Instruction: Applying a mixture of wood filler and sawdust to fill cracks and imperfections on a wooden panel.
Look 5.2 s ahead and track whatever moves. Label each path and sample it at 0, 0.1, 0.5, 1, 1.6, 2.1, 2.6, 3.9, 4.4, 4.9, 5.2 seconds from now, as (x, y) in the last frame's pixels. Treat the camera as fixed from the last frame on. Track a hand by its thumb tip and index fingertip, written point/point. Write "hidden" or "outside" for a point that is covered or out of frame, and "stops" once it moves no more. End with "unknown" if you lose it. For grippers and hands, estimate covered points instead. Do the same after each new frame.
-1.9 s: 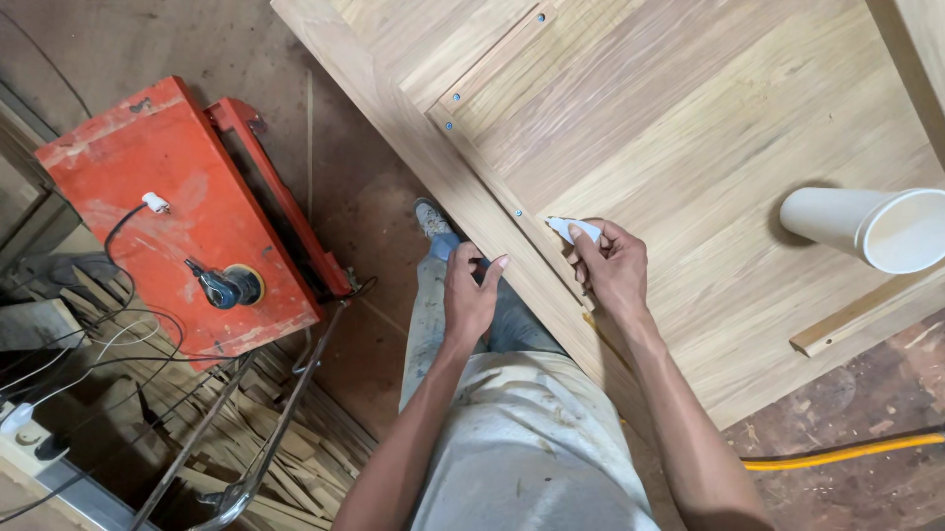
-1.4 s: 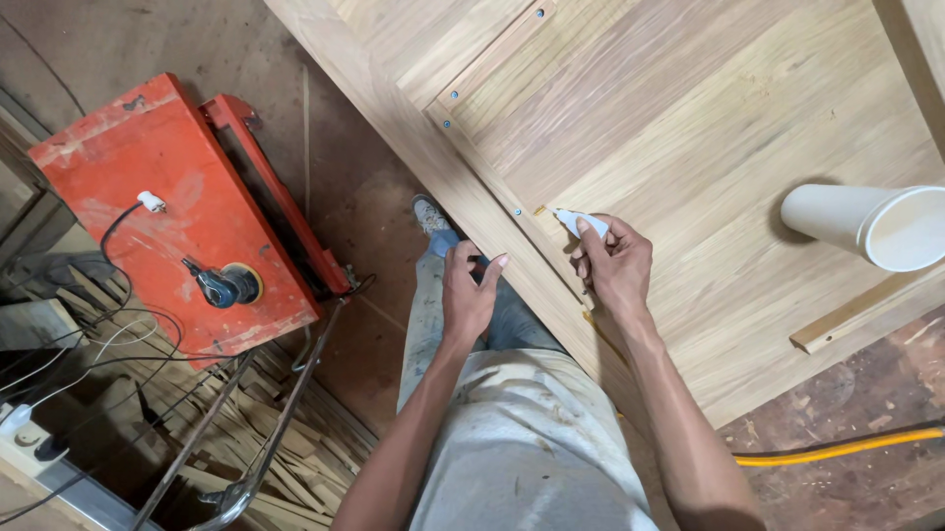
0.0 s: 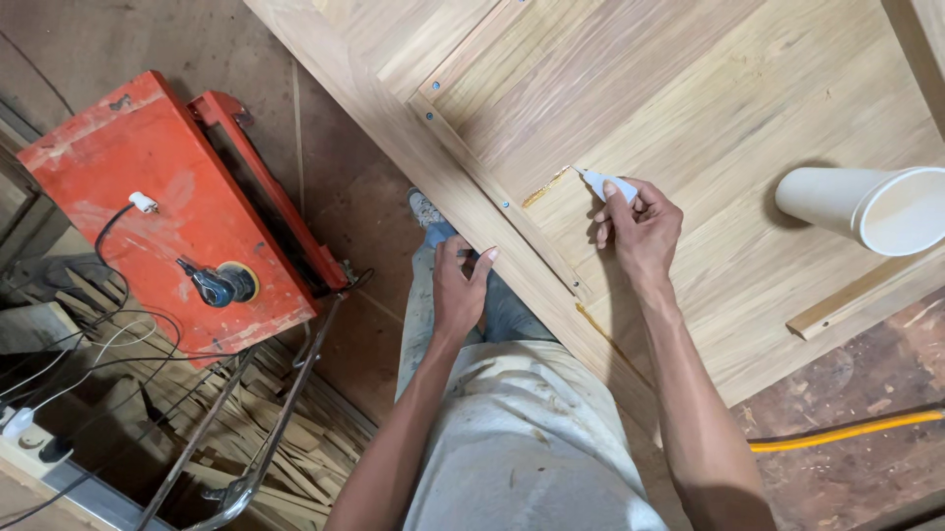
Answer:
small white glue bottle: (610, 187) (607, 188) (616, 180) (642, 161) (665, 145) (667, 187) (638, 201) (461, 98) outside outside (504, 63)
left hand: (492, 248)/(473, 246) (492, 248)/(473, 246) (492, 249)/(473, 245) (490, 249)/(473, 244) (492, 247)/(473, 242) (492, 248)/(473, 242) (494, 250)/(471, 233) (473, 102)/(476, 97) outside outside (515, 72)/(514, 66)
right hand: (608, 185)/(606, 183) (602, 187)/(601, 186) (612, 180)/(611, 178) (640, 157)/(637, 157) (663, 141)/(659, 147) (647, 189)/(665, 180) (624, 195)/(644, 194) (688, 219)/(687, 223) unknown

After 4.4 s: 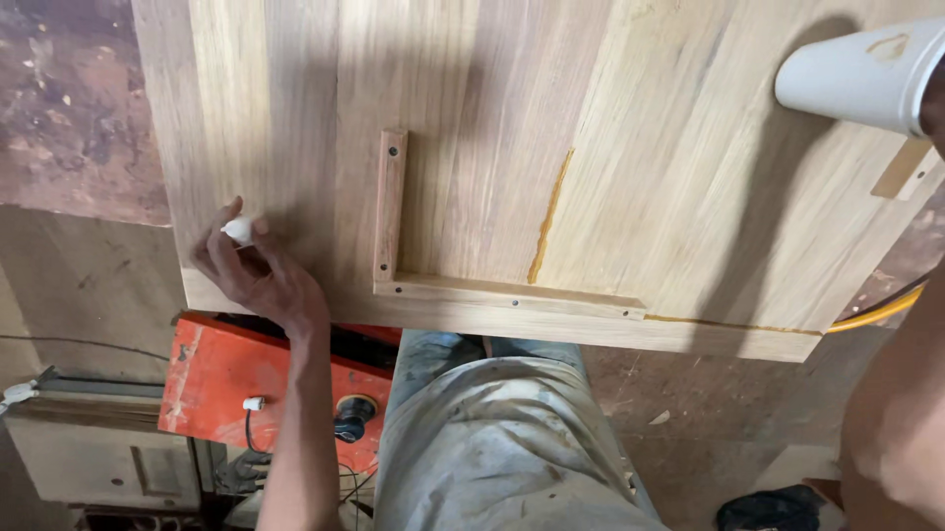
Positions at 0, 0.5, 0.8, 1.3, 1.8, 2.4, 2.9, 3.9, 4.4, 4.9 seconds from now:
small white glue bottle: (239, 230) (253, 241) (423, 249) (551, 230) (622, 163) (628, 139) (647, 83) (571, 182) (339, 273) (186, 284)
left hand: (256, 223)/(242, 210) (268, 243)/(268, 237) (438, 251)/(432, 240) (476, 257)/(472, 227) (319, 187)/(302, 178) (318, 188)/(303, 177) (320, 187)/(303, 175) (373, 230)/(373, 206) (347, 272)/(349, 251) (188, 279)/(174, 253)

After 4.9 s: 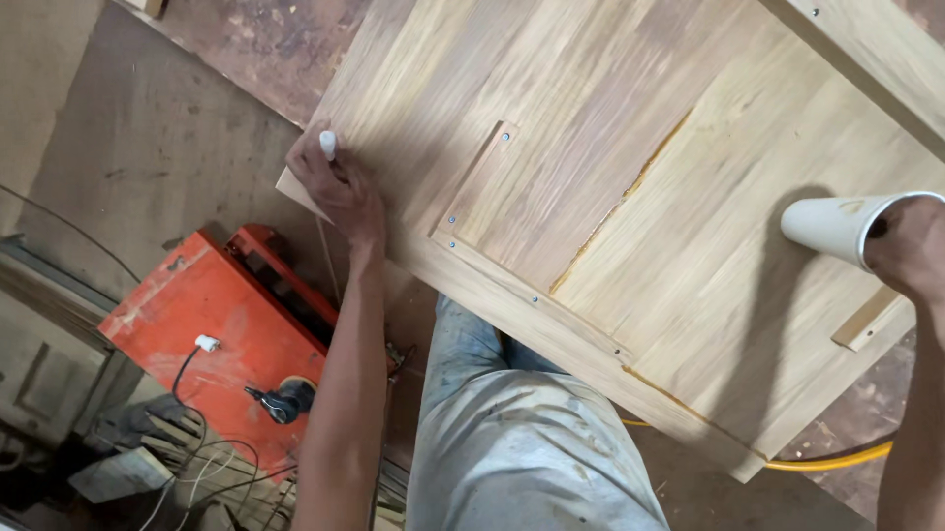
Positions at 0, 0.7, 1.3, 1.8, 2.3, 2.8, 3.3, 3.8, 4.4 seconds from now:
small white glue bottle: (328, 143) (330, 140) (331, 133) (339, 129) (342, 128) (343, 123) (339, 122) (342, 126) (351, 125)
right hand: (837, 238)/(856, 224) (871, 252)/(863, 220) (922, 205)/(907, 211) (571, 110)/(568, 110) (518, 175)/(554, 117) (527, 197)/(550, 136) (502, 229)/(521, 169) (508, 249)/(502, 200) (507, 283)/(484, 232)

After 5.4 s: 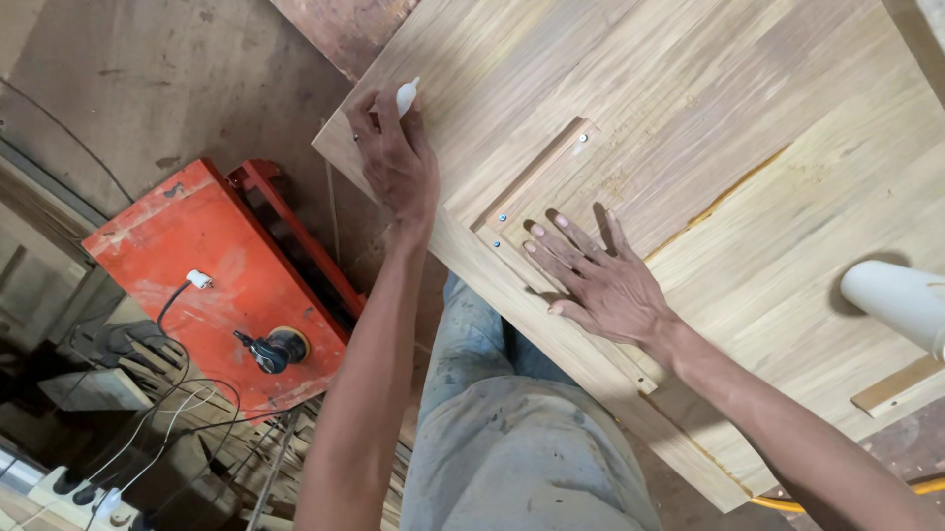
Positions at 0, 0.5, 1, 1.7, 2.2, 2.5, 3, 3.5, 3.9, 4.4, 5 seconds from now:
small white glue bottle: (405, 99) (404, 95) (402, 101) (401, 105) (401, 100) (402, 105) (395, 93) (395, 93) (394, 115) (395, 105) (387, 122)
left hand: (409, 106)/(401, 86) (406, 107)/(396, 88) (411, 102)/(399, 87) (408, 105)/(397, 89) (411, 102)/(399, 91) (411, 103)/(399, 105) (408, 100)/(395, 98) (405, 104)/(393, 94) (411, 110)/(406, 109) (408, 103)/(404, 119) (406, 124)/(396, 118)
right hand: (548, 309)/(526, 248) (544, 312)/(526, 253) (574, 300)/(559, 272) (573, 302)/(550, 264) (565, 234)/(575, 151) (576, 224)/(584, 159) (636, 163)/(655, 106) (733, 91)/(781, 38) (570, 237)/(558, 181) (523, 268)/(512, 249) (723, 136)/(771, 89)

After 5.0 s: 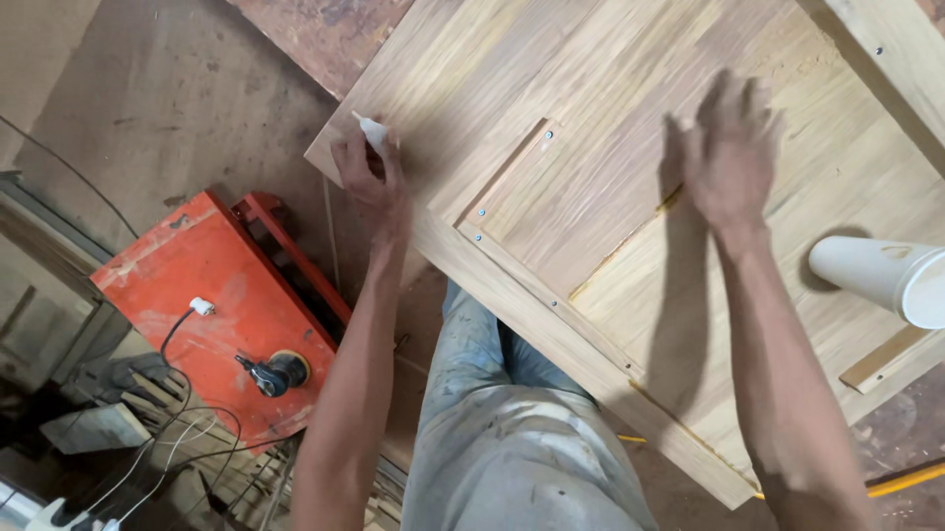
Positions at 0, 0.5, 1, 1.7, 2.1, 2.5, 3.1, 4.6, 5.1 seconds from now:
small white glue bottle: (374, 134) (517, 267) (552, 264) (546, 259) (563, 243) (581, 224) (607, 196) (682, 120) (710, 89)
left hand: (389, 135)/(382, 132) (518, 268)/(516, 257) (375, 156)/(337, 137) stops
right hand: (669, 127)/(708, 85) (522, 285)/(519, 262) (547, 264)/(546, 267) (539, 258)/(540, 259) (556, 240)/(557, 241) (575, 222)/(576, 222) (604, 193)/(604, 195) (678, 114)/(677, 114) (709, 77)/(703, 89)

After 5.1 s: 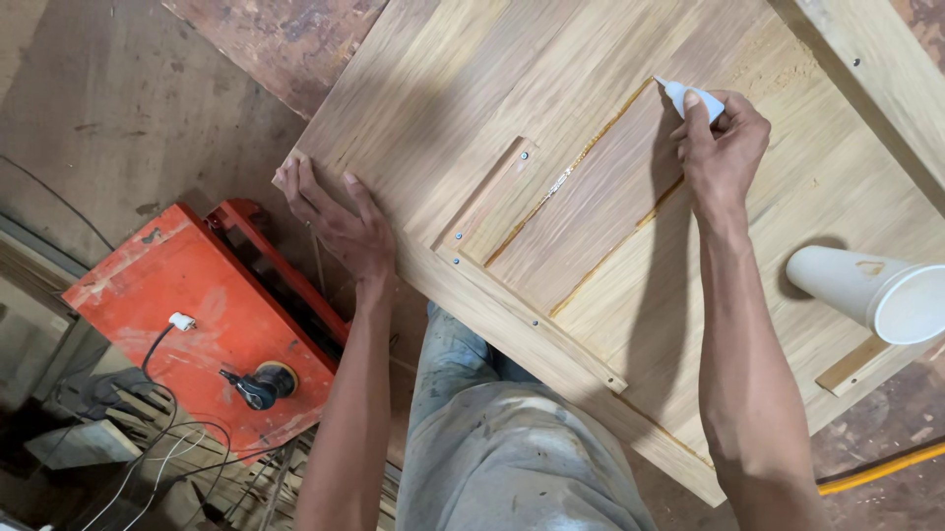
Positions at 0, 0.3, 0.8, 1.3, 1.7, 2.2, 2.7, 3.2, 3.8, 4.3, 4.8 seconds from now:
small white glue bottle: (692, 102) (715, 76) (632, 222) (583, 291) (466, 291) (408, 255) (346, 110) (353, 103) (359, 108) (358, 107) (357, 92)
left hand: (344, 177)/(304, 157) (344, 177)/(304, 156) (357, 183)/(321, 160) (591, 294)/(598, 284) (471, 286)/(480, 273) (411, 249)/(425, 237) (352, 104)/(364, 106) (361, 84)/(368, 90) (369, 90)/(370, 90) (368, 86)/(374, 86) (363, 68)/(367, 70)
right hand: (691, 90)/(685, 101) (714, 65)/(706, 77) (632, 231)/(632, 217) (632, 319)/(634, 305) outside (798, 140)/(854, 119) (777, 115)/(829, 106) (682, 34)/(746, 8) (659, 34)/outside (634, 32)/outside (585, 57)/outside

